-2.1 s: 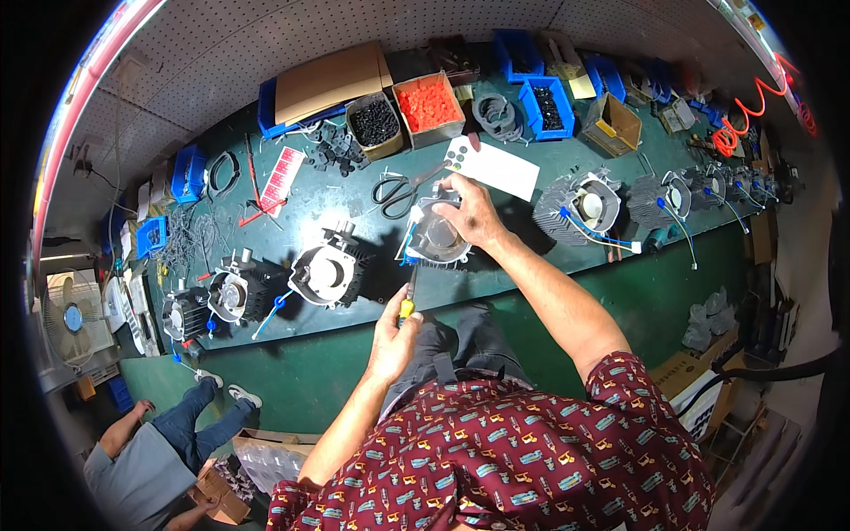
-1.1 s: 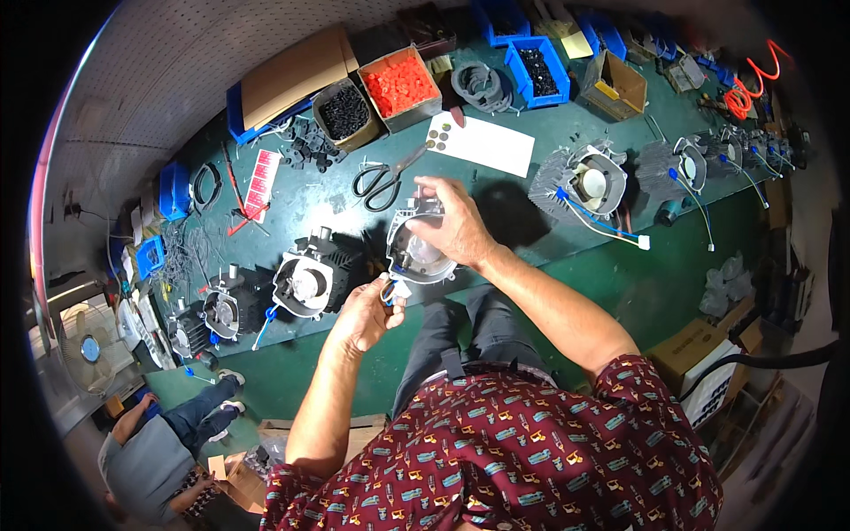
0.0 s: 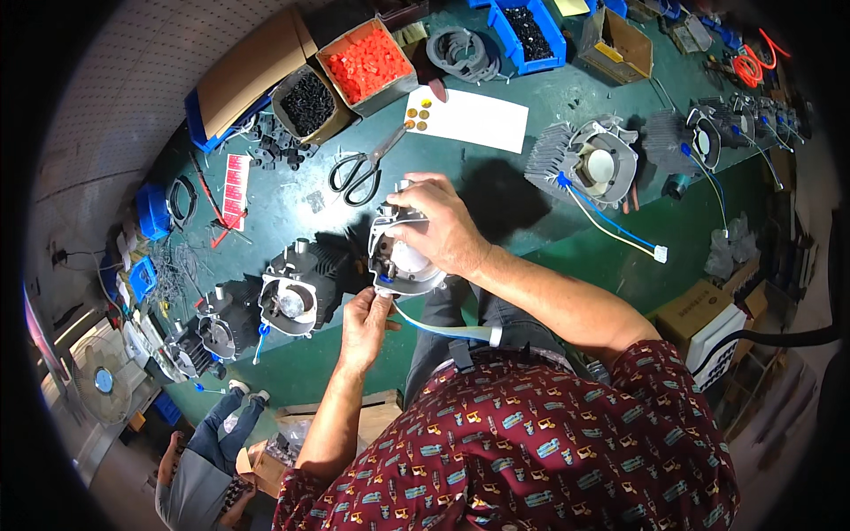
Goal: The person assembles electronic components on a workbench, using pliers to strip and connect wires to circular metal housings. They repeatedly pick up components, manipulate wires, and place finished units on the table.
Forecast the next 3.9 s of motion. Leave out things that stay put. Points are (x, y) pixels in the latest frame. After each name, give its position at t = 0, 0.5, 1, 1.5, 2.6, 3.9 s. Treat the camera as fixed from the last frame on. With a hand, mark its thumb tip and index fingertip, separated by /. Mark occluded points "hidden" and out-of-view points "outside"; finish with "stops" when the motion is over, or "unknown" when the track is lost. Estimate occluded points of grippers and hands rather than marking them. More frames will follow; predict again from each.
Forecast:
left hand: (388, 291)/(396, 300) (394, 296)/(388, 301) (392, 291)/(392, 299) (381, 293)/(390, 300) (388, 306)/(380, 309) (373, 292)/(387, 301)

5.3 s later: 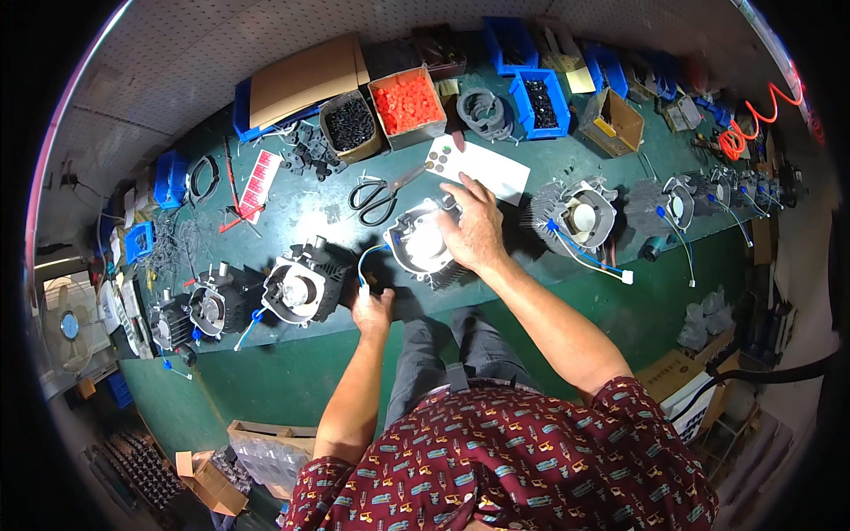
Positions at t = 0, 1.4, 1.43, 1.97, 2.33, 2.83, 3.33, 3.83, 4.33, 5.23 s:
left hand: (386, 294)/(371, 286) (338, 248)/(347, 236) (338, 248)/(347, 235) (348, 239)/(353, 232) (348, 245)/(354, 234) (345, 245)/(350, 232) (349, 251)/(350, 243) (346, 265)/(351, 249) (350, 256)/(356, 227) (349, 252)/(354, 230)
right hand: (440, 215)/(446, 186) (412, 204)/(418, 187) (412, 205)/(418, 188) (416, 204)/(422, 190) (410, 215)/(418, 199) (411, 217)/(418, 200) (410, 220)/(412, 195) (412, 214)/(420, 194) stops

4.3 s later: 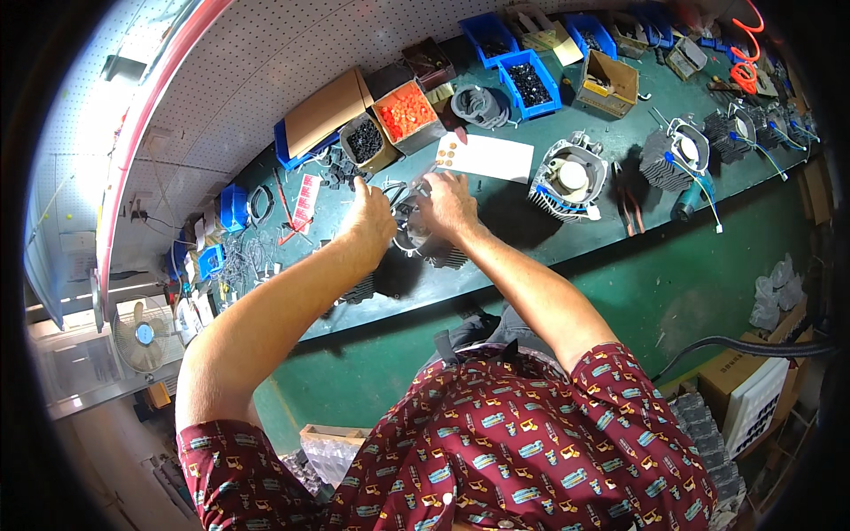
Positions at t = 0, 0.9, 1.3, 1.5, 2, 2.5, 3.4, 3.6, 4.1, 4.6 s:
finned round metal housing with wire lead: (428, 227) (428, 225) (428, 228) (435, 228) (467, 234) (470, 237) (464, 239) (457, 242) (442, 244) (436, 254)
yellow-handled pliers: hidden hidden hidden (379, 192) (402, 243) (404, 236) stops
left hand: (367, 242)/(372, 220) (368, 240)/(371, 222) (365, 239)/(365, 225) (355, 223)/(360, 210) (413, 265)/(401, 255) (430, 249)/(433, 254) (429, 255)/(427, 254) (420, 254)/(422, 255) (417, 264)/(420, 266) (420, 278)/(421, 282)
right hand: (423, 201)/(428, 185) (422, 199)/(426, 184) (424, 194)/(429, 180) (437, 200)/(441, 183) (467, 212)/(469, 188) (465, 206)/(470, 193) (463, 208)/(471, 195) (455, 210)/(462, 197) (425, 216)/(431, 201) (414, 225)/(419, 211)

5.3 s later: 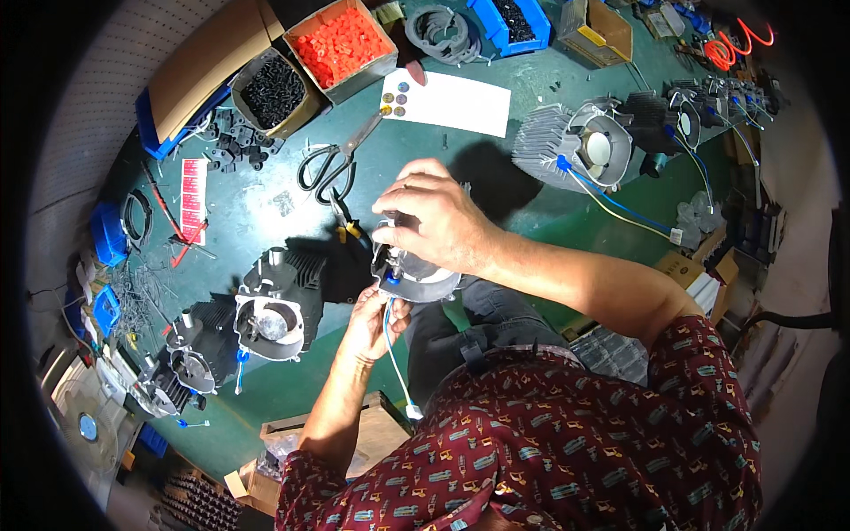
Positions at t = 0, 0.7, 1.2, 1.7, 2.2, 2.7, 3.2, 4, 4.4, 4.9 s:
finned round metal housing with wire lead: (417, 260) (407, 256) (402, 249) (410, 252) (419, 253) (425, 252) (425, 248) (447, 235) (455, 223) (464, 215)
left hand: (385, 287)/(392, 290) (376, 288)/(388, 279) (386, 281)/(379, 277) (386, 284)/(397, 282) (383, 294)/(408, 293) (403, 291)/(412, 289) (406, 288)/(398, 276) (412, 274)/(418, 288) (425, 263)/(414, 253) (431, 253)/(430, 259)
right hand: (384, 237)/(384, 211) (367, 233)/(368, 206) (360, 224)/(360, 200) (369, 225)/(367, 199) (380, 234)/(375, 207) (388, 226)/(384, 200) (392, 222)/(388, 196) (431, 201)/(427, 179) (446, 179)/(445, 162) (458, 176)/(457, 158)

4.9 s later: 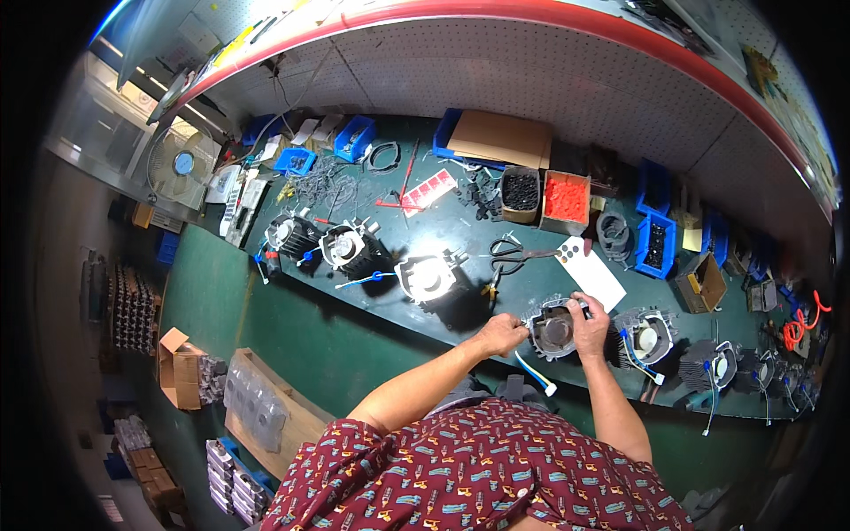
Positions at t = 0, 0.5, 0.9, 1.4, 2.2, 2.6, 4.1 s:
finned round metal housing with wire lead: (554, 328) (548, 320) (532, 318) (542, 317) (549, 314) (542, 313) (533, 317)
yellow-handled pliers: (493, 288) (493, 288) (493, 288) (493, 288) (488, 288) (487, 314) (503, 295)
left hand: (522, 333)/(516, 340) (516, 322)/(510, 317) (500, 313)/(498, 310) (503, 298)/(506, 299) (487, 306)/(480, 294) (485, 316)/(482, 326) (484, 284)/(489, 281)
right hand: (567, 303)/(573, 296) (564, 298)/(569, 293) (553, 302)/(561, 289) (570, 298)/(575, 290) (570, 295)/(578, 289) (559, 288)/(566, 283) (542, 285)/(549, 282)

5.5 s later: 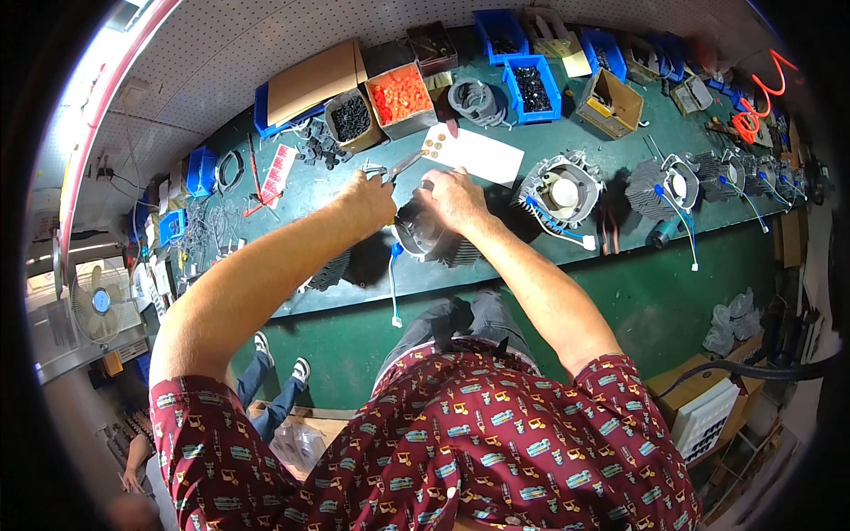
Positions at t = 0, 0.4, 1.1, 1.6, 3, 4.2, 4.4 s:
left hand: (370, 221)/(372, 213) (371, 224)/(372, 217) (368, 232)/(378, 215) (371, 227)/(373, 221) (360, 239)/(363, 228) (371, 246)/(371, 233) (364, 242)/(368, 230)

